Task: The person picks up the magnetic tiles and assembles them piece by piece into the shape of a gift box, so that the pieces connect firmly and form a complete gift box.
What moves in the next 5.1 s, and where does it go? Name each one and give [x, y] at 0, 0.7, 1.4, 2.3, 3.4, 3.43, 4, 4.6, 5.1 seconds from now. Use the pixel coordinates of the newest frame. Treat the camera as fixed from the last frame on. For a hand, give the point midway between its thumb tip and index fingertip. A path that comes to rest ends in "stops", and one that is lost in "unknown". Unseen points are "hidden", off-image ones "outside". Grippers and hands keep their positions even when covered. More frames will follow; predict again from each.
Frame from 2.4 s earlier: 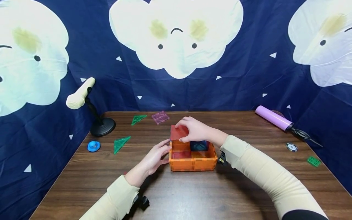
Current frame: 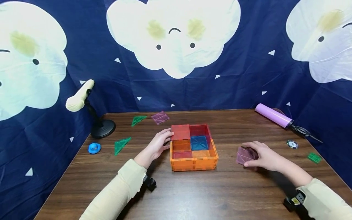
purple square magnetic tile: [246, 156] [235, 141] [204, 129] [200, 131] stops
red square magnetic tile: hidden hidden hidden [137, 182] [139, 171] [141, 170] [144, 168] [173, 149] [182, 149]
left hand: [167, 131] [167, 131] [168, 132] [160, 143] [145, 178] [146, 177] [142, 170] [172, 150] [182, 151]
right hand: [239, 155] [228, 144] [198, 132] [198, 129] [199, 130] stops

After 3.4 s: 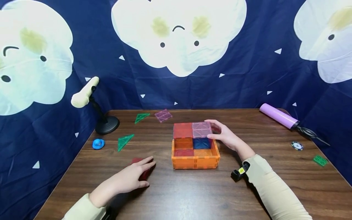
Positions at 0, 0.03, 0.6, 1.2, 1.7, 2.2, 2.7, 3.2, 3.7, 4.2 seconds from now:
red square magnetic tile: [141, 167] [143, 167] [146, 165] [174, 147] [184, 148] stops
purple square magnetic tile: [163, 116] [163, 116] [163, 116] [163, 116] [163, 116] [163, 116] [164, 115] [163, 123] [161, 130] [163, 131]
left hand: [147, 175] [147, 174] [144, 167] [174, 148] [183, 150] [173, 130] [158, 121] [158, 134] [155, 139] [158, 134]

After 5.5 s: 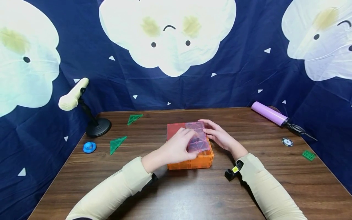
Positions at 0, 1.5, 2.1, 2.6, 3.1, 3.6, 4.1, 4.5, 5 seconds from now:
red square magnetic tile: [175, 129] [176, 131] [175, 136] [178, 142] [179, 144] [183, 147] stops
purple square magnetic tile: [195, 128] [195, 129] [189, 127] [186, 127] [186, 128] [184, 129] stops
red square magnetic tile: hidden [177, 148] [189, 150] [199, 149] [201, 149] [205, 146] stops
purple square magnetic tile: [197, 143] [199, 146] [203, 138] [205, 133] [204, 132] [202, 129] stops
green triangular magnetic tile: [116, 144] [116, 144] [116, 144] [116, 144] [116, 144] [116, 144] [122, 140] [137, 140] [154, 145]
left hand: [193, 146] [164, 129] [160, 140] [160, 137] [169, 142] [164, 147] [120, 146] [135, 149] [149, 154]
right hand: [196, 125] [203, 149] [209, 138] [215, 135] [206, 149] [208, 146] unknown

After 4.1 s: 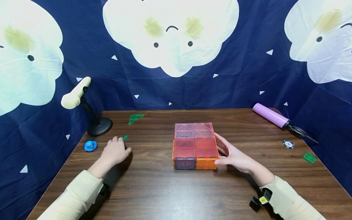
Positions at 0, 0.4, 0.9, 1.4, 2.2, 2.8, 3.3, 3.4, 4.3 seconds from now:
green triangular magnetic tile: [124, 139] [138, 139] [155, 145] [155, 145] [159, 132] [186, 134] stops
green triangular magnetic tile: [135, 118] [135, 118] [135, 118] [135, 118] [135, 118] [135, 118] [135, 118] [135, 118] [142, 119]
left hand: [121, 145] [136, 149] [150, 153] [148, 146] [150, 134] [177, 133] [179, 135] [178, 131] [138, 123]

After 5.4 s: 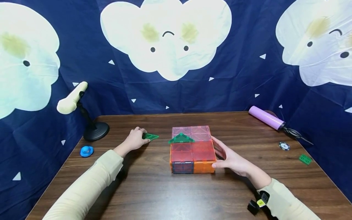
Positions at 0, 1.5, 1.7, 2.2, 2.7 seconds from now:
green triangular magnetic tile: [150, 137] [202, 126] [205, 131] [203, 137] [201, 137]
left hand: [143, 137] [193, 125] [195, 131] [194, 135] [192, 129]

